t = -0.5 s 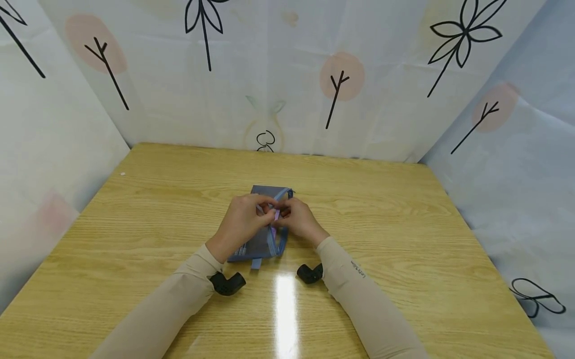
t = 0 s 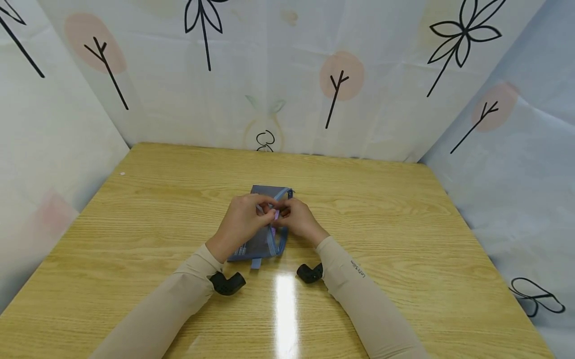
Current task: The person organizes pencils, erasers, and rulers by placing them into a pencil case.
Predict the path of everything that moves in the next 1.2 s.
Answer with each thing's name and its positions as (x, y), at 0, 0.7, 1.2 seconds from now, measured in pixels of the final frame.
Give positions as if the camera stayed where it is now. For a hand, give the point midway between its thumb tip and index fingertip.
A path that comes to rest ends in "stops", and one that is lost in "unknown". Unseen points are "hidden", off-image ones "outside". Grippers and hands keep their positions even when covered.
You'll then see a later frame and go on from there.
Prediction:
right hand: (271, 216) (278, 209) (289, 202)

